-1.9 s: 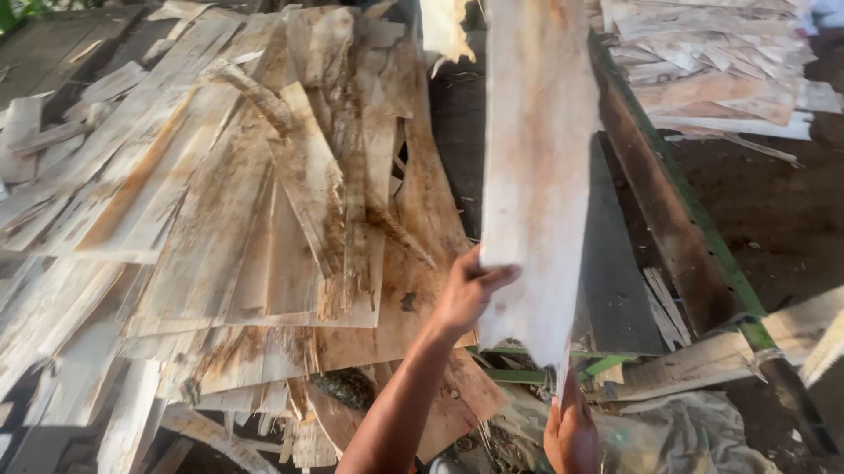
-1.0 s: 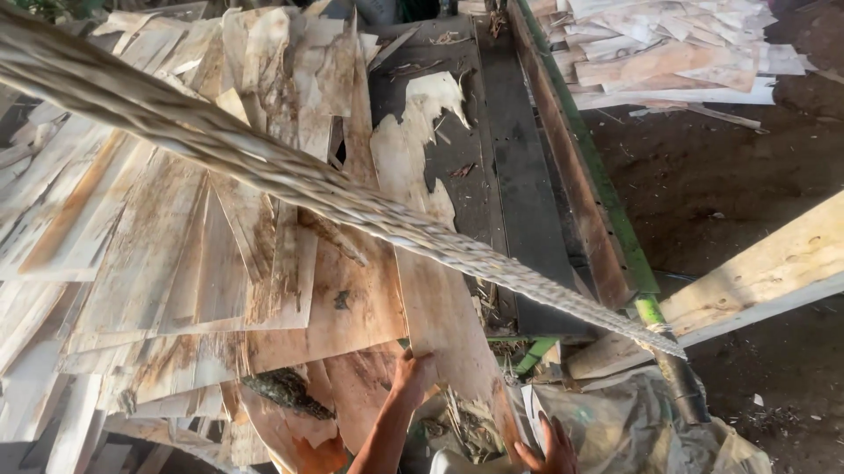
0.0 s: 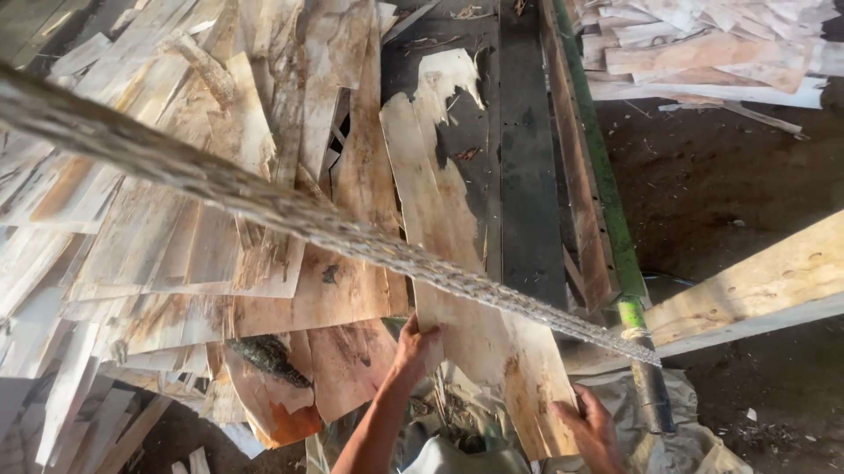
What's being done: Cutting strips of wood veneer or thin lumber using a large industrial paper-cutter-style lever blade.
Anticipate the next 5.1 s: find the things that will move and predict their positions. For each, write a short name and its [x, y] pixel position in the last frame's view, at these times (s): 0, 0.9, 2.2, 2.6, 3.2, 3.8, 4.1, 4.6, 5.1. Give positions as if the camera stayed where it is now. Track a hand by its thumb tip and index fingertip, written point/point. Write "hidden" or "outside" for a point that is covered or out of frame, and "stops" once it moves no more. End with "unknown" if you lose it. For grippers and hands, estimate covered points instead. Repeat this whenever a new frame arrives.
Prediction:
long pale veneer strip: [442, 244] [476, 256] [515, 270] [537, 273] [532, 271] [542, 237] [538, 218] [534, 209] [533, 209]
ragged veneer sheet with white tip: [481, 263] [535, 330] [557, 284] [556, 225] [564, 250] [574, 272] hidden hidden hidden
green lever blade with handle: [593, 184] [593, 184] [593, 184] [590, 191] [595, 185] [588, 186] [583, 190] [580, 200] [570, 212]
left hand: [440, 329]/[438, 308] [475, 333]/[471, 311] [514, 392]/[505, 368] [503, 388]/[517, 374] [531, 392]/[514, 366] [540, 317]/[529, 294] [536, 303]/[525, 282] [526, 297]/[518, 275] [526, 295]/[524, 274]
right hand: [556, 405]/[561, 388] [580, 463]/[588, 443] [655, 455]/[635, 438] [633, 390]/[624, 367] [624, 386]/[634, 351] [617, 388]/[631, 348] [613, 385]/[631, 346] [604, 393]/[626, 353] [583, 398]/[604, 368]

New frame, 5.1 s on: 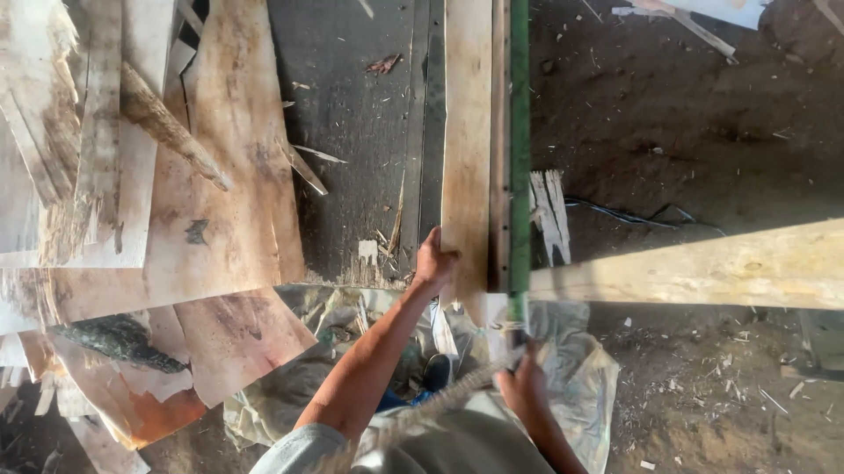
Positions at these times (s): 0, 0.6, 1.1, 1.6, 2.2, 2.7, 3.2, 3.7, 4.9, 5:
long pale veneer strip: [467, 151] [438, 152] [426, 150] [431, 158] [467, 171] [471, 162] [467, 154] [464, 136] [424, 199] [422, 198]
green lever blade with handle: [510, 158] [522, 141] [533, 137] [543, 135] [549, 146] [540, 150] [540, 143] [512, 142] [545, 198] [545, 198]
left hand: [454, 255]/[453, 231] [426, 271]/[421, 244] [463, 313]/[417, 271] [404, 289]/[410, 272] [447, 299]/[434, 254] [448, 286]/[437, 239] [447, 285]/[435, 240] [445, 285]/[434, 241] [397, 327]/[406, 318] [390, 331]/[397, 319]
right hand: [506, 372]/[530, 339] [528, 376]/[552, 340] [534, 383]/[553, 352] [535, 385]/[555, 354] [546, 388]/[566, 351] [537, 381]/[560, 346] [543, 383]/[564, 348] [507, 369]/[522, 352] [454, 306]/[444, 302] [442, 300]/[439, 301]

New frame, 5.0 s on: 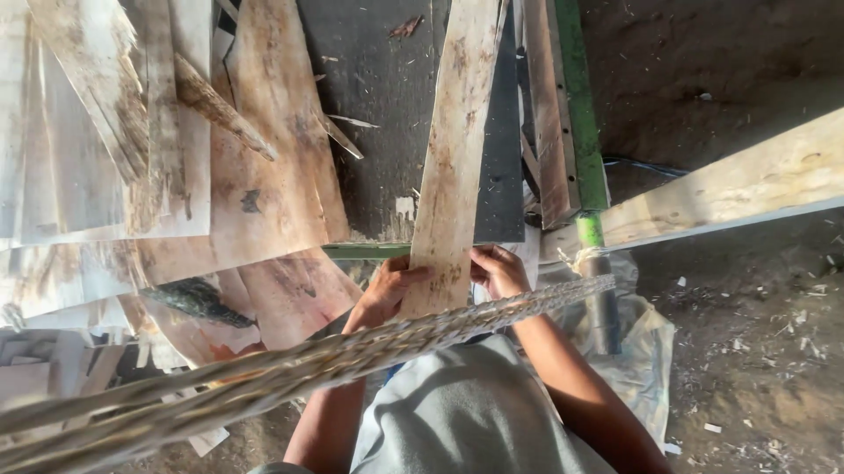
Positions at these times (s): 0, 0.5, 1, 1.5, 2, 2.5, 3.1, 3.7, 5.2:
long pale veneer strip: [455, 151] [436, 169] [409, 177] [397, 216] [417, 223] [421, 215] [397, 231] [319, 263] [503, 150]
thin veneer sliver: hidden hidden [470, 34] [472, 111] [494, 141] [499, 130] [479, 140] hidden hidden
left hand: [429, 273]/[436, 265] [407, 267]/[414, 261] [372, 304]/[381, 286] [343, 324]/[349, 300] [371, 323]/[375, 310] [372, 320]/[373, 310] [360, 307]/[360, 297] [193, 281]/[150, 216] [488, 254]/[478, 212]
right hand: [477, 251]/[474, 253] [469, 244]/[467, 249] [524, 318]/[530, 313] [446, 234]/[451, 224] [451, 216]/[451, 221] [453, 212]/[455, 216] [455, 232]/[464, 200] [402, 250]/[406, 248] [586, 317]/[601, 280]

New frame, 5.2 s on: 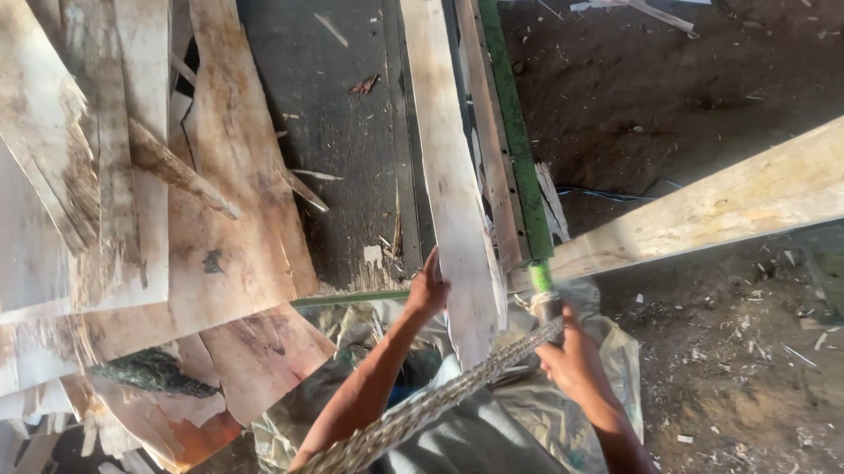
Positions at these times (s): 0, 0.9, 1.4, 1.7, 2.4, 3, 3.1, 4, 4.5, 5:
long pale veneer strip: [451, 184] [461, 175] [461, 177] [462, 178] [461, 176] [418, 212] [416, 216] [407, 255] [377, 306] [335, 313]
narrow veneer offcut: hidden hidden hidden hidden hidden [448, 254] [445, 245] [473, 246] [501, 324] [612, 321]
left hand: [444, 287]/[432, 246] [448, 265]/[445, 227] [447, 264]/[442, 224] [447, 264]/[443, 226] [454, 245]/[454, 233] [396, 299]/[400, 284] [390, 311]/[397, 298] [350, 352]/[351, 341] [274, 398]/[277, 388] [209, 376]/[211, 370]
right hand: [538, 345]/[550, 307] [536, 331]/[555, 292] [538, 332]/[559, 293] [545, 331]/[570, 288] [530, 340]/[548, 299] [539, 339]/[517, 323] [482, 330]/[473, 311] [456, 298]/[453, 302] [517, 292]/[512, 292] [581, 322]/[577, 322]

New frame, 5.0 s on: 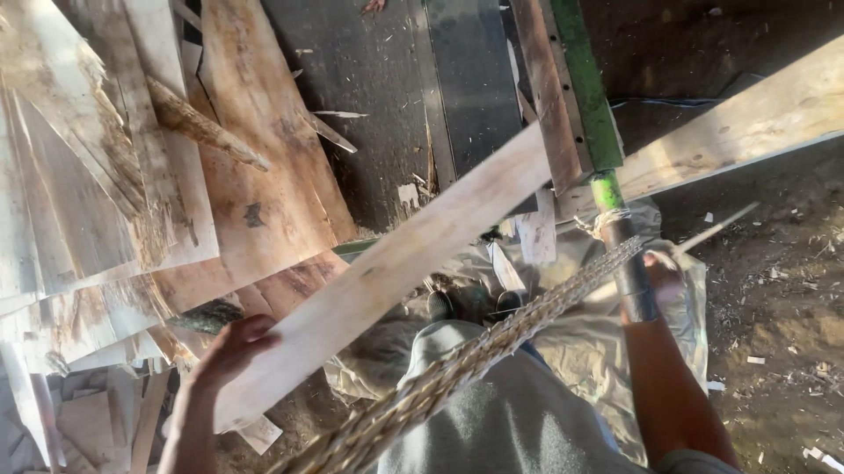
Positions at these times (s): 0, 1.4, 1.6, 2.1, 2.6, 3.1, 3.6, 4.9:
long pale veneer strip: [389, 270] [310, 257] [266, 200] [271, 138] [242, 141] [326, 113] [307, 199] [323, 151]
green lever blade with handle: [570, 92] [554, 86] [559, 85] [562, 63] [536, 75] [548, 55] [560, 76] [550, 60]
left hand: [283, 338]/[283, 332] [362, 249]/[350, 244] [327, 203]/[308, 197] [328, 145]/[308, 140] [295, 137]/[275, 133] [307, 152]/[293, 139] [321, 170]/[319, 165] [308, 136]/[304, 144]
right hand: [643, 255]/[638, 255] [607, 284]/[616, 241] [604, 282]/[617, 238] [625, 274]/[634, 245] [583, 279]/[593, 245] [600, 280]/[617, 249] [613, 283]/[630, 245] [600, 272]/[620, 251]

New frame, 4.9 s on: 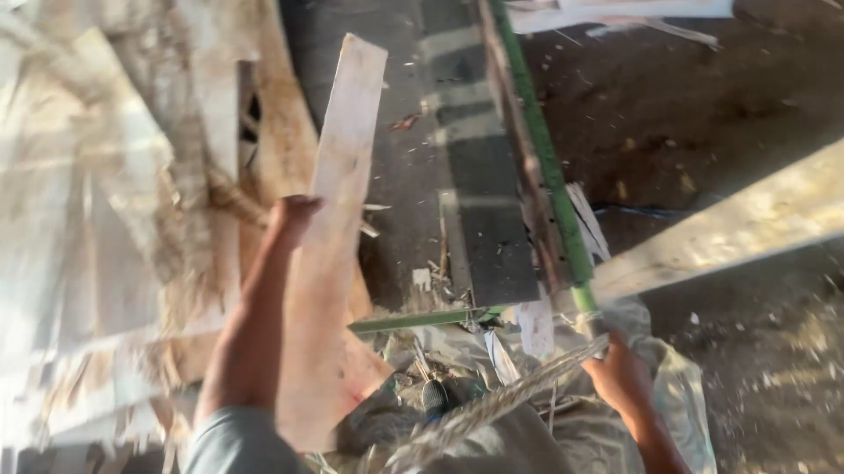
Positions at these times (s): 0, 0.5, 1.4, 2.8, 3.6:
long pale veneer strip: [332, 217] [356, 271] [159, 370] hidden hidden
green lever blade with handle: [538, 165] [540, 171] hidden [497, 119] [497, 119]
stained notched veneer piece: [132, 145] [132, 145] [132, 145] [132, 145] [97, 153]
left hand: [321, 204]/[316, 210] [408, 387]/[406, 379] outside/[300, 465] unknown
right hand: [583, 355]/[601, 336] [587, 337]/[588, 327] [494, 350]/[491, 347] [245, 288]/[264, 275] [182, 257]/[186, 217]

